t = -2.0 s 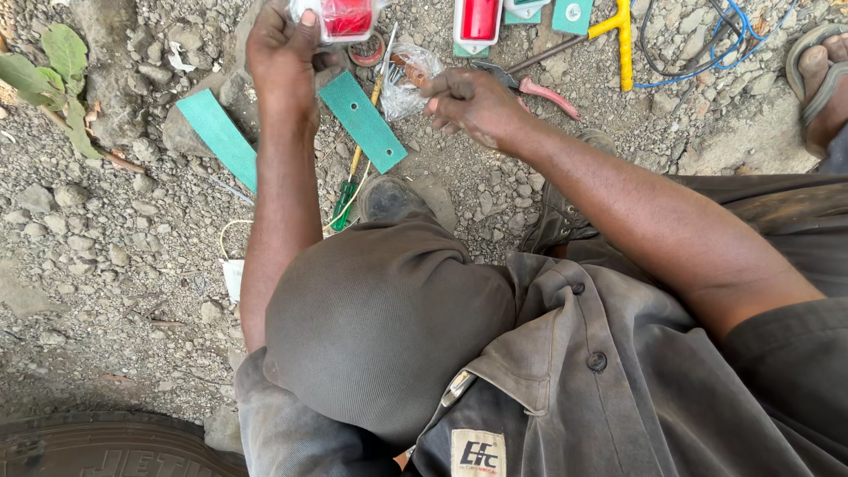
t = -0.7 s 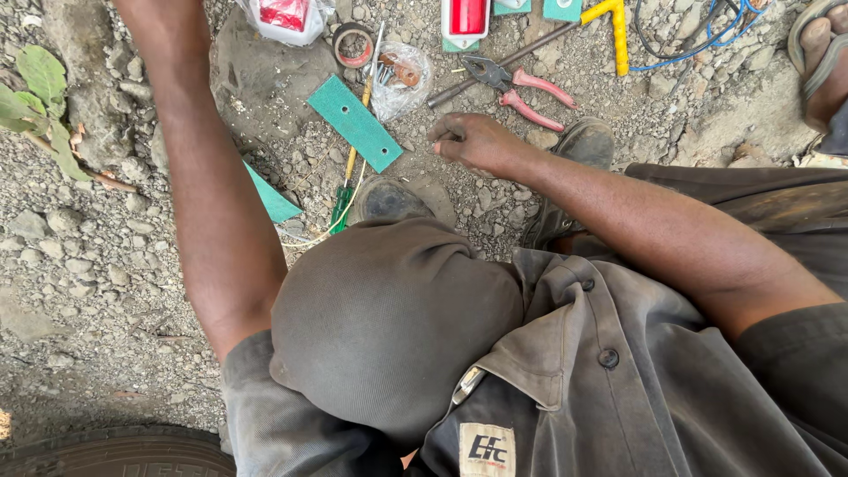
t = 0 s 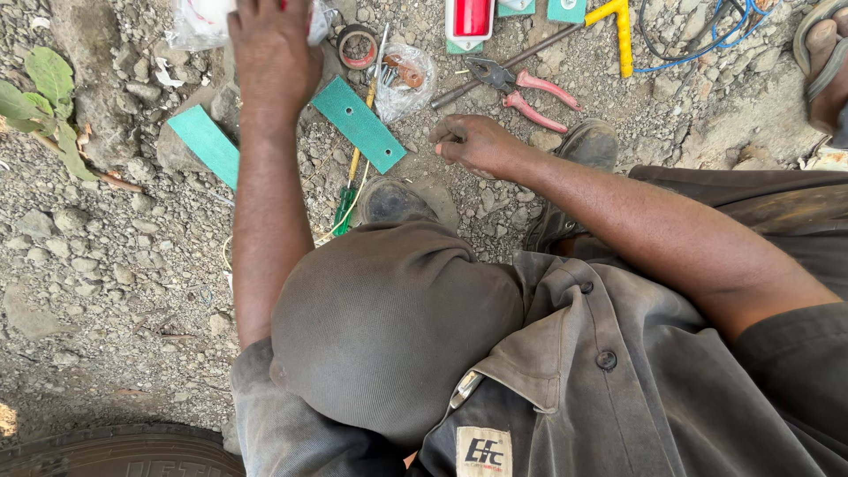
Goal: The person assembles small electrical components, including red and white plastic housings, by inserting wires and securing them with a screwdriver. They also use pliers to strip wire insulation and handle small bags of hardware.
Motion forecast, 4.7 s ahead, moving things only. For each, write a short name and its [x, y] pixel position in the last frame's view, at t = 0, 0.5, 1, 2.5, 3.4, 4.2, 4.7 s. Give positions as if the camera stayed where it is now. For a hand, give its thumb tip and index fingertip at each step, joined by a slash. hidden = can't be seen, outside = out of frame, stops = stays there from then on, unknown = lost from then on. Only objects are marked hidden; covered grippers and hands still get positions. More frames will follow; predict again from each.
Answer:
red and white marker lamp: [305, 19] [305, 66] [360, 124] [393, 175] [412, 154] [399, 159] [367, 183]
clear plastic lamp wrapper: [315, 21] [309, 72] [353, 127] [323, 193] [359, 215] stops
left hand: [301, 40]/outside [332, 82]/[294, 49] [343, 146]/[343, 132] [272, 161]/[278, 164] [387, 153]/[374, 139] [375, 165]/[376, 152] [354, 149]/[347, 141]
right hand: [439, 151]/[439, 142] [407, 147]/[400, 112] [380, 153]/[361, 86] [396, 136]/[362, 155] [404, 112]/[378, 142] [388, 131]/[380, 148] [389, 131]/[396, 80]

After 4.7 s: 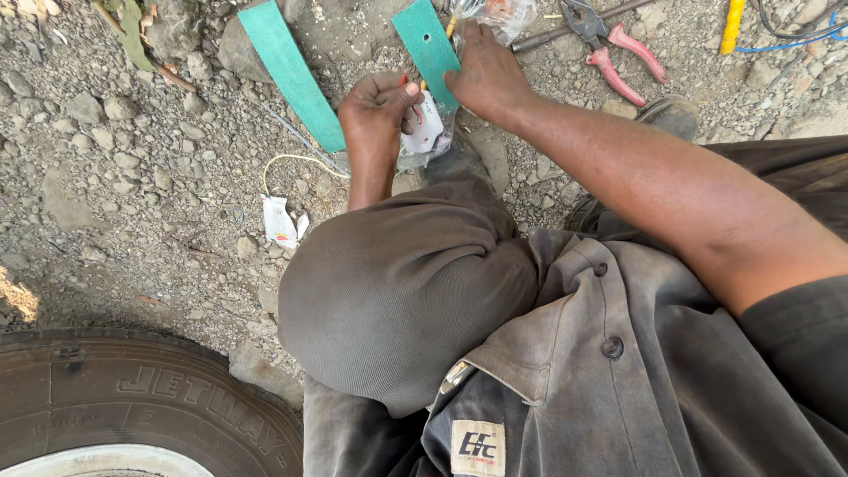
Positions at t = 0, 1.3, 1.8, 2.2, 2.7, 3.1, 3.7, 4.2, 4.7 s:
red and white marker lamp: [420, 127] [392, 70] [390, 64] [393, 74] [418, 56] [424, 38] [422, 38] [454, 60] [433, 4]
clear plastic lamp wrapper: [427, 148] [427, 148] [427, 148] [427, 148] [427, 148] [421, 124] [82, 64] [53, 78] [53, 78]
short green strip with holes: [429, 50] [421, 69] [424, 67] [419, 72] [430, 79] [451, 30] [453, 33] [480, 36] [460, 70]
left hand: [415, 88]/[409, 79] [408, 78]/[412, 90] [424, 70]/[416, 67] [414, 74]/[375, 44] [430, 81]/[426, 53] [432, 138]/[412, 99] [151, 104]/[60, 81] [458, 120]/[447, 6] [439, 64]/outside
right hand: [450, 78]/[469, 23] [452, 85]/[450, 63] [452, 84]/[451, 66] [448, 88]/[448, 68] [441, 69]/[441, 62] [468, 7]/[460, 10] outside outside outside/[487, 3]

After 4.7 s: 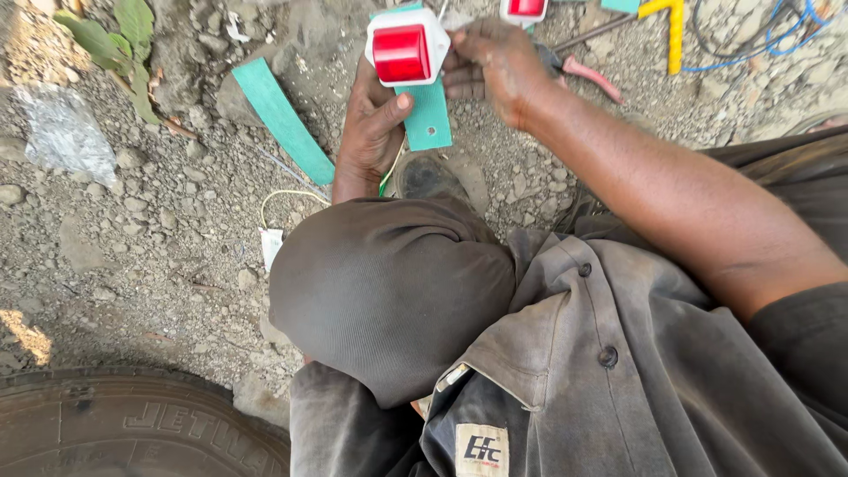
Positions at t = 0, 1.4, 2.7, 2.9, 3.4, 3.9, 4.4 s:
red and white marker lamp: [404, 50] [419, 75] [414, 101] stops
short green strip with holes: [424, 106] [423, 127] [411, 151] stops
left hand: [410, 101]/[394, 34] [420, 83]/[402, 41] [431, 112]/[400, 88] [425, 106]/[403, 92] stops
right hand: [462, 38]/[454, 46] [425, 119]/[420, 24] [464, 83]/[468, 70] [465, 76]/[466, 77] [459, 43]/[463, 39] [485, 46]/[482, 42] [463, 44]/[469, 44]

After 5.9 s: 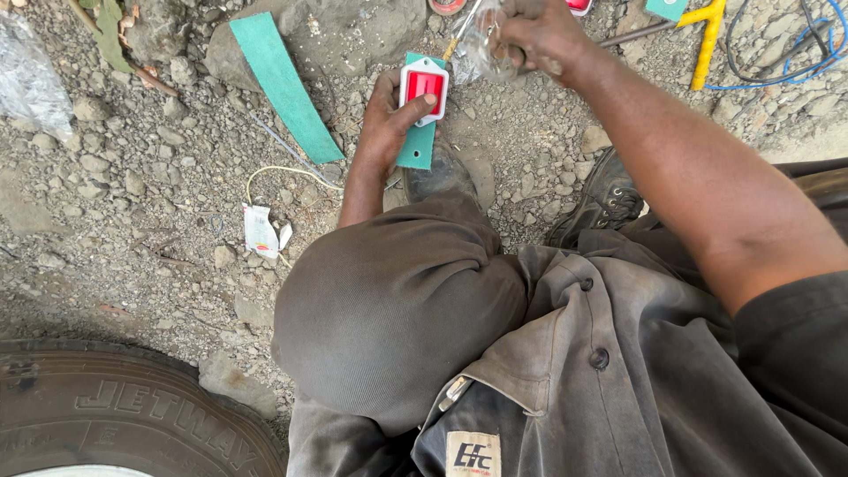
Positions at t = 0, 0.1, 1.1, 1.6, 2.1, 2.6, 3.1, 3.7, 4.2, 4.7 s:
red and white marker lamp: [424, 90] [426, 90] [399, 87] [391, 80] [395, 82] [392, 76] [368, 58] [354, 29] [367, 27] [363, 29]
short green strip with holes: [417, 140] [418, 140] [399, 138] [394, 132] [398, 134] [396, 129] [380, 112] [367, 85] [377, 86] [376, 89]
left hand: [433, 96]/[413, 75] [436, 98]/[415, 74] [409, 97]/[388, 68] [400, 88]/[382, 63] [406, 94]/[384, 58] [407, 92]/[375, 50] [383, 77]/[343, 38] [369, 45]/[335, 9] [376, 38]/[355, 13] [369, 38]/[355, 19]
right hand: [501, 34]/[497, 29] [513, 28]/[515, 27] [469, 56]/[463, 46] [451, 100]/[448, 87] [501, 28]/[501, 41] [478, 71]/[472, 43] [474, 71]/[470, 57] [467, 43]/[453, 41] outside [382, 46]/outside

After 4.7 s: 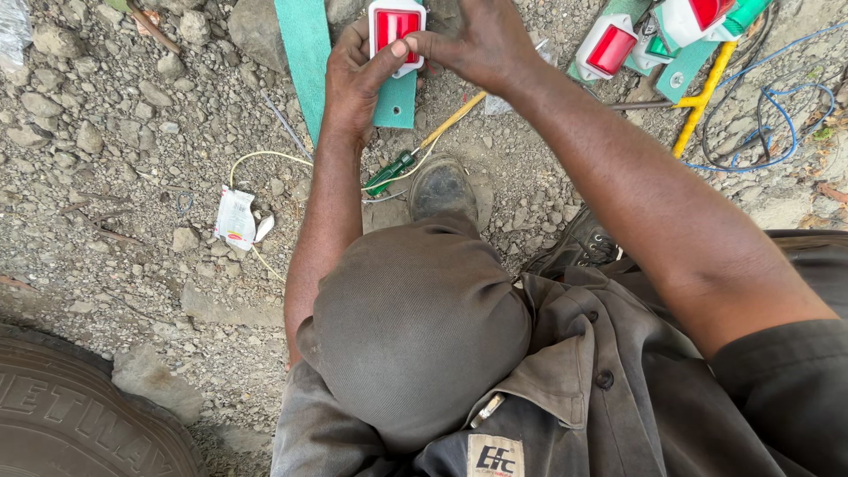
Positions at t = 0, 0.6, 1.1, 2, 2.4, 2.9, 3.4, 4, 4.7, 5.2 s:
red and white marker lamp: [396, 33] [403, 30] [405, 32] [403, 33] [406, 31] [405, 32] [399, 30] [368, 18] [374, 12] [386, 16]
short green strip with holes: [396, 95] [399, 96] [401, 98] [397, 95] [399, 96] [398, 96] [392, 93] [365, 81] [363, 78] [375, 84]
pink-handled pliers: [607, 136] [607, 136] [607, 136] [607, 136] [607, 136] [607, 136] [607, 136] [592, 133] [534, 77] [464, 23]
left hand: [406, 46]/[388, 20] [409, 45]/[393, 15] [415, 51]/[394, 20] [413, 44]/[390, 14] [416, 44]/[392, 13] [412, 44]/[391, 14] [402, 39]/[388, 16] [374, 27]/[366, 2] [375, 18]/[368, 3] [386, 18]/[381, 3]
right hand: [413, 56]/outside [406, 91]/outside [410, 91]/outside outside/[443, 9] outside/[445, 6] unknown

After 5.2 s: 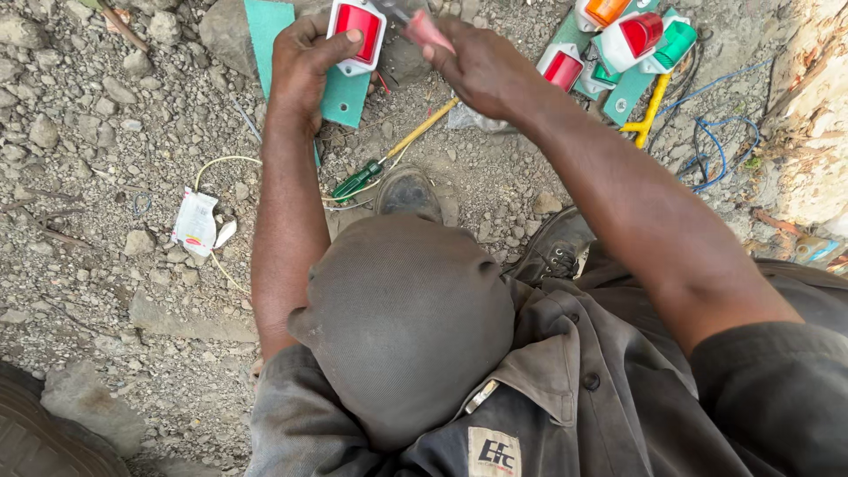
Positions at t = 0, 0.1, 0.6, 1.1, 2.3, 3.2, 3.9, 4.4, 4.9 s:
red and white marker lamp: [356, 33] [358, 32] [361, 30] [360, 33] [354, 33] [348, 28] [325, 21] [355, 59] [378, 102]
short green strip with holes: [344, 95] [347, 96] [348, 93] [347, 94] [342, 94] [335, 88] [371, 65] [412, 83] [431, 86]
pink-handled pliers: [419, 27] [429, 11] [446, 3] outside outside outside [472, 187] [484, 194] [484, 194]
left hand: [356, 34]/[352, 22] [358, 33]/[355, 23] [362, 28]/[357, 22] [357, 31]/[353, 23] [350, 34]/[347, 26] [345, 29]/[342, 15] [326, 49]/outside [338, 87]/[336, 31] [371, 114]/[370, 79]
right hand: [435, 35]/outside [433, 33]/[443, 8] [439, 19]/[446, 1] [433, 4]/outside [430, 7]/outside outside [456, 184]/[467, 166] [421, 95]/[426, 62] [443, 89]/[447, 41]

